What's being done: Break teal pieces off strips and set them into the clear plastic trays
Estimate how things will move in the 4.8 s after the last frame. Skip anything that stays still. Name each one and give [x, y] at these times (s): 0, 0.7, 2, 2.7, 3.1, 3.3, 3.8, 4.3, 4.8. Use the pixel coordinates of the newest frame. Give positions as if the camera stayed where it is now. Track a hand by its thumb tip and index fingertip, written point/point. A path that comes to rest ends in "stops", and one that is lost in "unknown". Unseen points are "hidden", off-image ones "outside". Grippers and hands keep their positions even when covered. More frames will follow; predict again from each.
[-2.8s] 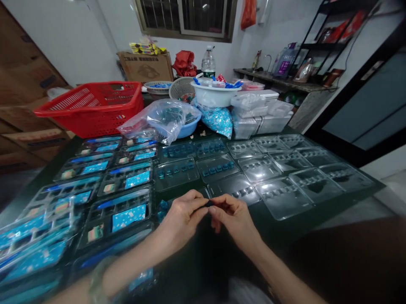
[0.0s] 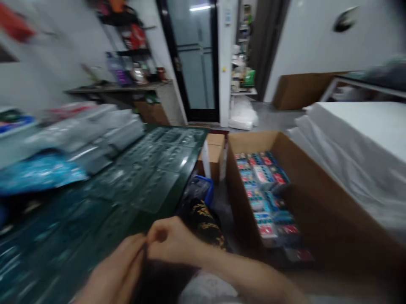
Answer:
small teal plastic piece: hidden outside [77, 273] [86, 268] stops
small teal plastic piece: hidden hidden hidden outside outside outside outside [66, 285] [97, 255]
right hand: [148, 254]/[149, 249] outside [78, 266]/[73, 268] [83, 268]/[65, 266] outside outside outside [65, 284]/[71, 277] [95, 253]/[94, 252]

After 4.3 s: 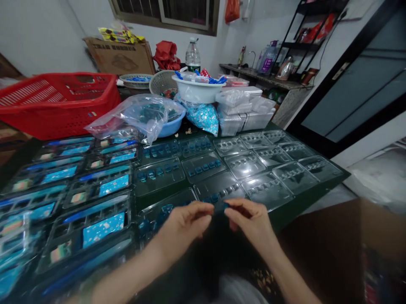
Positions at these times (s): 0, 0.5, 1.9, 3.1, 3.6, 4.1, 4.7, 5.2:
small teal plastic piece: [219, 207] [220, 196] stops
small teal plastic piece: hidden hidden [140, 224] [182, 212] [185, 212] [189, 210] [191, 211] [192, 215]
left hand: [211, 216]/[215, 214] [138, 208]/[143, 203] [135, 231]/[149, 217] [182, 214]/[180, 212] [183, 215]/[190, 219] [185, 220]/[194, 218] [184, 222]/[194, 214] [187, 216]/[198, 212]
right hand: [226, 210]/[223, 205] [223, 195]/[219, 192] [224, 195]/[219, 194] [183, 220]/[187, 218] [188, 216]/[191, 213] [189, 213]/[193, 212] [194, 215]/[192, 216] [197, 220]/[195, 220]

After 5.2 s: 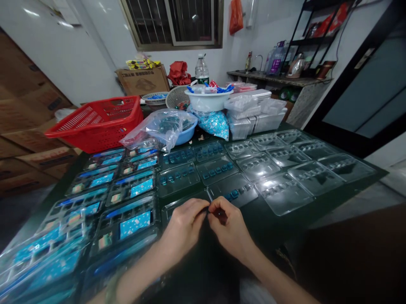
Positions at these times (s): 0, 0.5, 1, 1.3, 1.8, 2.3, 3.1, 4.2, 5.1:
small teal plastic piece: [207, 210] [215, 213] [224, 220] [246, 188] [239, 191] stops
small teal plastic piece: hidden hidden hidden hidden hidden [180, 209] [196, 210] [221, 206] [245, 186]
left hand: [204, 212]/[213, 209] [219, 211]/[220, 212] [222, 218]/[228, 219] [203, 199]/[208, 191] [165, 203]/[169, 197] [179, 215]/[185, 210] [195, 206]/[197, 209] [222, 210]/[223, 213] [167, 204]/[168, 200]
right hand: [213, 215]/[211, 216] [222, 220]/[218, 212] [228, 221]/[227, 220] [249, 188]/[245, 185] [244, 190]/[240, 190] [245, 193]/[239, 183] [200, 218]/[194, 204] [226, 218]/[220, 206] [249, 185]/[247, 186]

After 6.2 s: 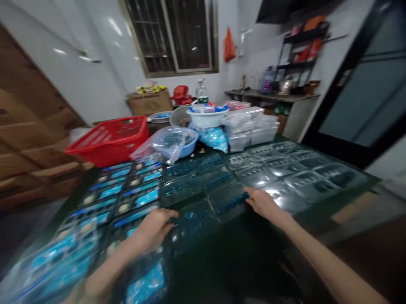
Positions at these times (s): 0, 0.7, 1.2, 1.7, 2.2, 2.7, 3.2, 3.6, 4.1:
small teal plastic piece: hidden [197, 210] [200, 213] [201, 213] [210, 207] [210, 210] [213, 214] [220, 213] [223, 214]
left hand: [169, 227]/[178, 220] [198, 220]/[201, 215] [200, 220]/[203, 218] [206, 228]/[204, 220] [204, 215]/[206, 215] [210, 219]/[209, 221] [209, 218]/[209, 222] [212, 218]/[213, 224] [220, 215]/[219, 225]
right hand: [249, 198]/[243, 193] [204, 220]/[198, 216] [206, 221]/[202, 226] [207, 221]/[208, 224] [215, 213]/[219, 215] [213, 220]/[215, 221] [217, 220]/[220, 211] [223, 216]/[223, 208] [224, 217]/[224, 212]

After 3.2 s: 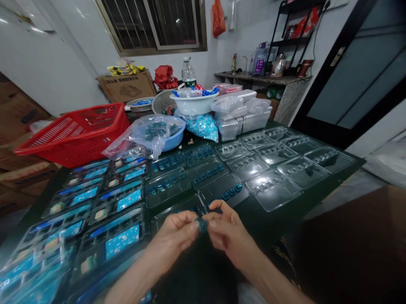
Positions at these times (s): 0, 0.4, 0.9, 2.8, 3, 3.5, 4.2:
small teal plastic piece: [202, 225] [209, 225] [212, 224] [218, 152] stops
small teal plastic piece: hidden hidden hidden hidden hidden [158, 225] [182, 217]
left hand: [199, 222]/[200, 226] [203, 222]/[205, 229] [212, 218]/[211, 228] unknown
right hand: [209, 224]/[212, 212] [216, 219]/[216, 208] [217, 219]/[217, 212] [219, 152]/[221, 152] [222, 153]/[222, 155] [208, 163]/[204, 156] [183, 228]/[187, 222]

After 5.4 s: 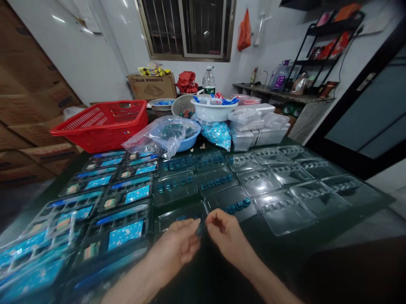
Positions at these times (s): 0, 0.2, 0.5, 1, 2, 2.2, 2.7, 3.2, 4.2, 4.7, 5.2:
small teal plastic piece: [201, 228] [205, 220] [235, 171] [234, 155] [236, 156] [236, 160] stops
left hand: [200, 218]/[198, 231] [205, 212]/[205, 223] [214, 191]/[214, 196] [226, 156]/[226, 155] [229, 154]/[228, 147] [201, 178]/[204, 177] [184, 223]/[187, 220] [184, 223]/[187, 221] [182, 225]/[187, 221] [184, 215]/[187, 213] [189, 219]/[189, 209]
right hand: [209, 226]/[208, 226] [210, 229]/[204, 217] [237, 174]/[235, 170] [236, 156]/[234, 155] [236, 159]/[237, 157] [238, 161]/[237, 156] [204, 210]/[199, 203] [188, 222]/[191, 219] [194, 211]/[192, 214] [188, 216]/[184, 208] [192, 219]/[194, 217]

